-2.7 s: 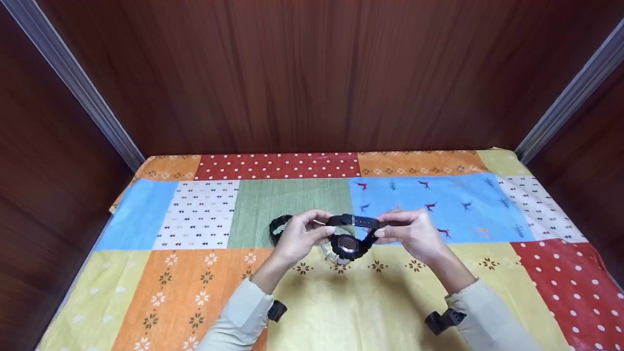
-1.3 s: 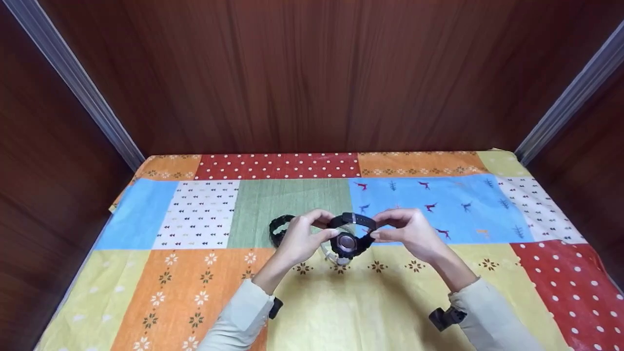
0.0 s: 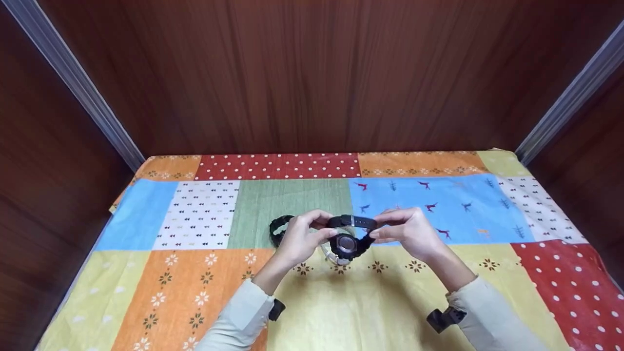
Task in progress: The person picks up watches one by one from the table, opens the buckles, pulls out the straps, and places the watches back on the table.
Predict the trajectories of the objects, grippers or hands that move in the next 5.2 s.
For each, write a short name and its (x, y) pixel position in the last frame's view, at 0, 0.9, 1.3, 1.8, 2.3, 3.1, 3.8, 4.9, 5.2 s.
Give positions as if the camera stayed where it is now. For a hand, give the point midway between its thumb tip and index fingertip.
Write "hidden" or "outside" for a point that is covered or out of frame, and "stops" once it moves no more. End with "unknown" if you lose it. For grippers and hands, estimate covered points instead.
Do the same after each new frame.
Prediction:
black digital wristwatch: (350, 238) (351, 239) (351, 239) (353, 236) (352, 240) (353, 243) (367, 244) (383, 245) (382, 244)
left hand: (341, 223) (342, 223) (341, 222) (334, 220) (335, 222) (339, 226) (353, 227) (370, 227) (368, 226)
right hand: (374, 225) (376, 226) (378, 225) (393, 214) (387, 217) (381, 223) (390, 223) (404, 227) (404, 226)

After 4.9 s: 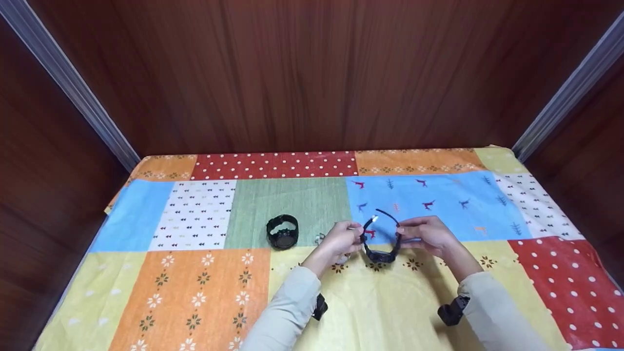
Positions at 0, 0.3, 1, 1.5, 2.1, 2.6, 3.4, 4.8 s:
left hand: (367, 225) (366, 225) (362, 231) (357, 222) (343, 215) (326, 212) (303, 216) (273, 226)
right hand: (402, 225) (402, 224) (403, 229) (403, 219) (386, 214) (369, 217) (348, 224) (314, 232)

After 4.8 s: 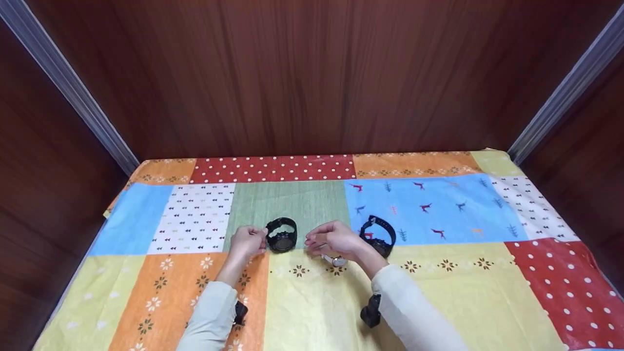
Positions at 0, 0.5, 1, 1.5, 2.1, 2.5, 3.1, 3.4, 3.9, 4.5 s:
black digital wristwatch: (281, 236) (281, 236) (281, 236) (284, 238) (284, 241) (286, 235) (301, 231) (312, 230) (329, 229) (344, 229)
left hand: (271, 229) (272, 230) (273, 231) (274, 233) (275, 235) (275, 229) (291, 226) (300, 227) (317, 226) (330, 223)
right hand: (313, 235) (307, 236) (305, 236) (306, 236) (305, 241) (309, 231) (325, 225) (334, 224) (354, 224) (369, 222)

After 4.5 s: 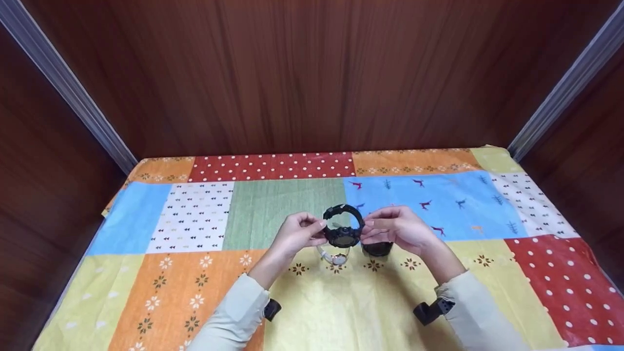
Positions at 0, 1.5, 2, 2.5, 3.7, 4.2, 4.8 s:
left hand: (329, 221) (331, 214) (334, 219) (334, 221) (338, 220) (343, 214) (346, 215)

